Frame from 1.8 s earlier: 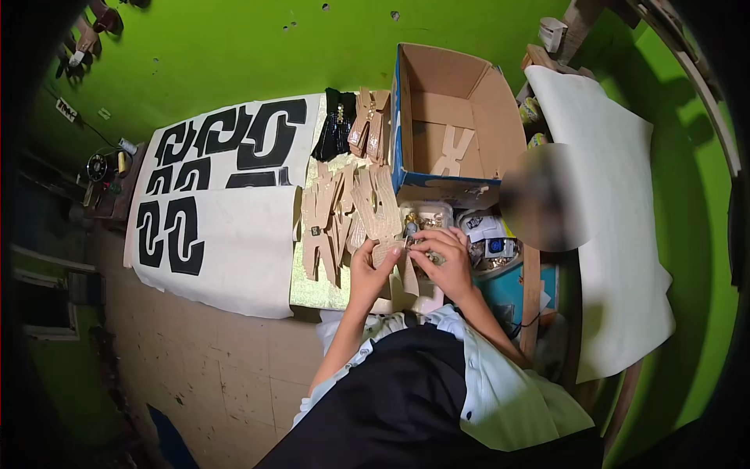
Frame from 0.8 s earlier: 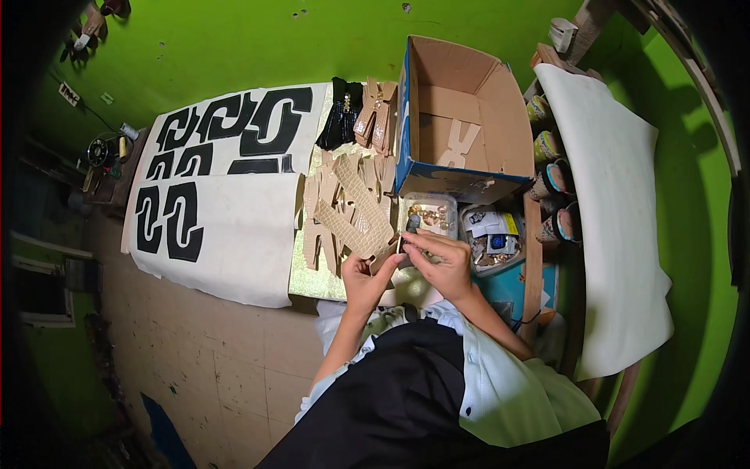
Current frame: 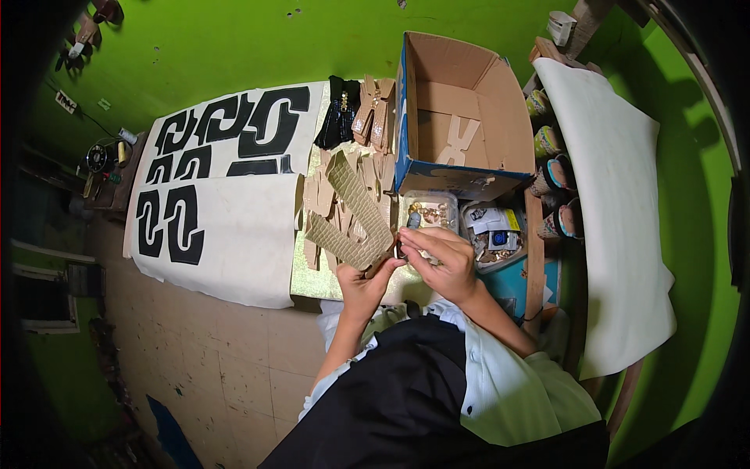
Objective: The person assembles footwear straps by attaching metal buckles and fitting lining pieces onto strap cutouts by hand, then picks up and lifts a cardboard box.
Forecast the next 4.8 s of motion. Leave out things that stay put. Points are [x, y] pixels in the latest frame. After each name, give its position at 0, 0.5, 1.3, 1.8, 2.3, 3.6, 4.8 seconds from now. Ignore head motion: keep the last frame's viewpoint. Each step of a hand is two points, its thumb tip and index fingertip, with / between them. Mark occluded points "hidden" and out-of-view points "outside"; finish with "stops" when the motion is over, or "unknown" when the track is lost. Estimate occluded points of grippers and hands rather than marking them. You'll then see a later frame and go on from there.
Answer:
tan X-shaped textured strap: [381, 256] [382, 261] [389, 275] [374, 271] [377, 255] [360, 260] [359, 269]
small square metal buckle: [398, 250] [397, 252] hidden hidden [392, 247] [381, 257] [378, 265]
left hand: [399, 264]/[392, 239] [395, 265]/[391, 246] [386, 263]/[385, 241] [382, 266]/[376, 238] [370, 266]/[375, 245] [377, 264]/[366, 241] [375, 269]/[366, 247]
right hand: [409, 247]/[406, 230] [409, 250]/[404, 219] [396, 255]/[390, 215] [393, 249]/[382, 212] [402, 256]/[380, 219] [390, 269]/[393, 208] [389, 269]/[397, 241]

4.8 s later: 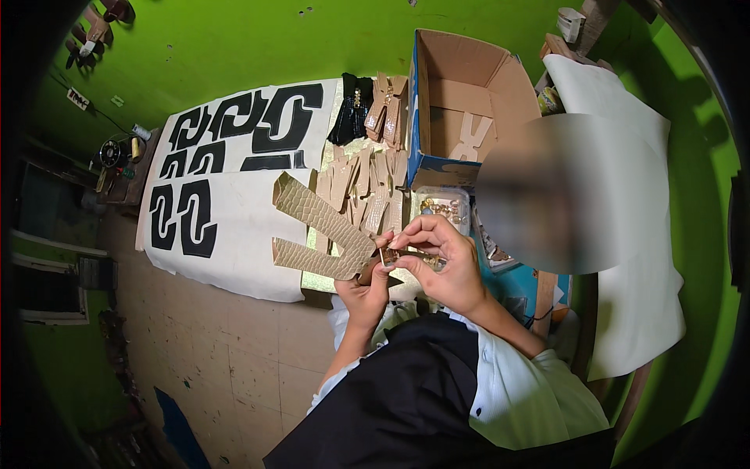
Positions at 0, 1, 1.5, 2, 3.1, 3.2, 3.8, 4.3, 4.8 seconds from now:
tan X-shaped textured strap: [369, 260] [370, 263] [369, 266] [373, 262] [375, 274] [374, 273] [376, 272] [375, 274] [384, 272]
small square metal buckle: [388, 257] [391, 258] [388, 262] [392, 259] [392, 271] [392, 269] [393, 270] [394, 270] [400, 267]
left hand: [385, 261]/[377, 239] [393, 263]/[379, 241] [387, 266]/[375, 246] [387, 266]/[379, 240] [391, 271]/[385, 253] [390, 272]/[381, 252] [392, 275]/[382, 251] [392, 276]/[380, 251] [395, 272]/[390, 250]
right hand: [399, 260]/[407, 233] [404, 249]/[406, 238] [404, 254]/[414, 250] [411, 255]/[431, 232] [409, 262]/[422, 259] [411, 261]/[420, 257] [409, 267]/[421, 253] [408, 277]/[424, 250] [408, 274]/[408, 244]

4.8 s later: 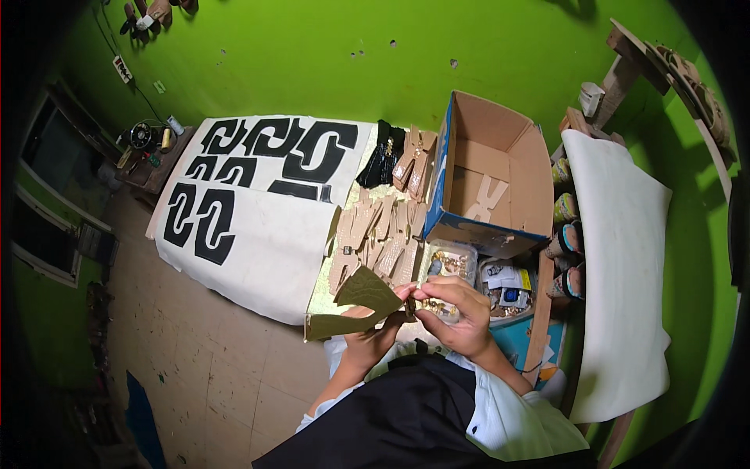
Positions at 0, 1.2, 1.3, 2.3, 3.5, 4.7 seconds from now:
right hand: [419, 312]/[425, 285] [419, 316]/[431, 273] [420, 316]/[432, 273] [421, 317]/[448, 280] [417, 309]/[417, 266] [419, 300]/[415, 267]

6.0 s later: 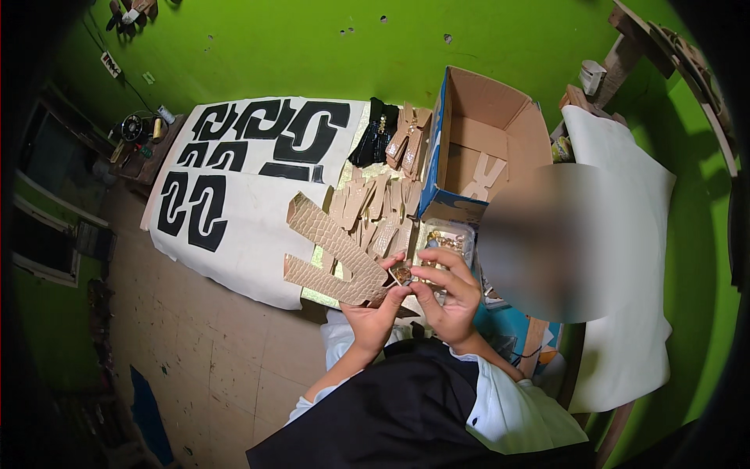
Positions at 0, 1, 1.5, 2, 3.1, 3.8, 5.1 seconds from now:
tan X-shaped textured strap: [383, 288] [384, 289] [382, 284] [405, 281] [411, 284] [411, 293] [416, 285]
small square metal buckle: [401, 273] [401, 279] [400, 270] [441, 255] [418, 291] [423, 296] [425, 293]
left hand: [405, 287]/[388, 259] [410, 289]/[395, 267] [402, 282]/[387, 259] [408, 284]/[411, 252] [402, 283]/[405, 287] [417, 308]/[413, 283] [409, 306]/[410, 277]
right hand: [411, 284]/[414, 270] [406, 288]/[414, 280] [410, 287]/[418, 272] [447, 258]/[449, 249] [426, 289]/[426, 280] [429, 291]/[431, 278] [428, 292]/[428, 284]

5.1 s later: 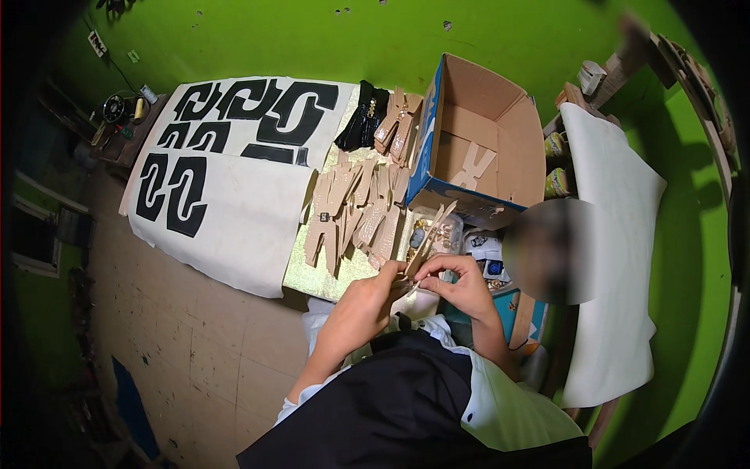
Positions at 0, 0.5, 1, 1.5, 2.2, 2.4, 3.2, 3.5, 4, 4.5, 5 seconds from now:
tan X-shaped textured strap: [405, 277] [406, 278] [401, 273] [397, 264] [397, 265] [401, 258] [397, 266] [397, 270] [400, 277] [400, 271] [398, 266]
small square metal buckle: [415, 285] [414, 285] [408, 280] [404, 270] [401, 272] [402, 267] [404, 272] [404, 279] [404, 284] [407, 279] [404, 272]
left hand: [398, 298]/[400, 268] [400, 295]/[403, 273] [407, 290]/[400, 269] [399, 280]/[394, 256] [381, 279]/[401, 248] [386, 277]/[402, 250] [394, 282]/[396, 259] [396, 289]/[398, 263] [400, 296]/[405, 264] [402, 291]/[411, 255] [402, 284]/[411, 250]
right hand: [419, 284]/[419, 276] [416, 279]/[415, 272] [412, 276]/[411, 270] [405, 270]/[400, 266] [410, 275]/[400, 262] [410, 268]/[400, 261] [405, 272]/[407, 263] [405, 279]/[407, 268] [410, 287]/[408, 277] [407, 278]/[412, 263] [404, 276]/[408, 257]

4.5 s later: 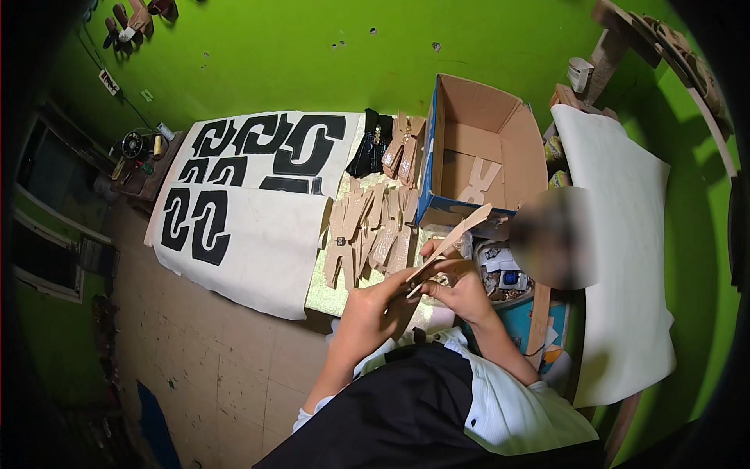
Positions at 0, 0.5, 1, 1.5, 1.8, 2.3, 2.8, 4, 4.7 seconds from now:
tan X-shaped textured strap: [407, 284] [404, 279] [405, 269] [402, 265] [406, 273] [414, 277] [407, 261] stops
small square metal buckle: [414, 291] [410, 284] [412, 276] [403, 275] hidden hidden hidden hidden hidden
left hand: [409, 302]/[414, 268] [409, 296]/[414, 263] [397, 287]/[412, 254] [391, 279]/[398, 255] [397, 279]/[407, 263] [399, 272]/[415, 268] [401, 260]/[415, 256] [400, 256]/[406, 254] [403, 257]/[407, 254]
right hand: [414, 290]/[418, 276] [412, 288]/[414, 270] [407, 278]/[416, 251] [410, 279]/[415, 262] [413, 281]/[417, 269] [417, 296]/[414, 284] [460, 250]/[455, 227] [421, 271]/[423, 254] [423, 271]/[422, 259]

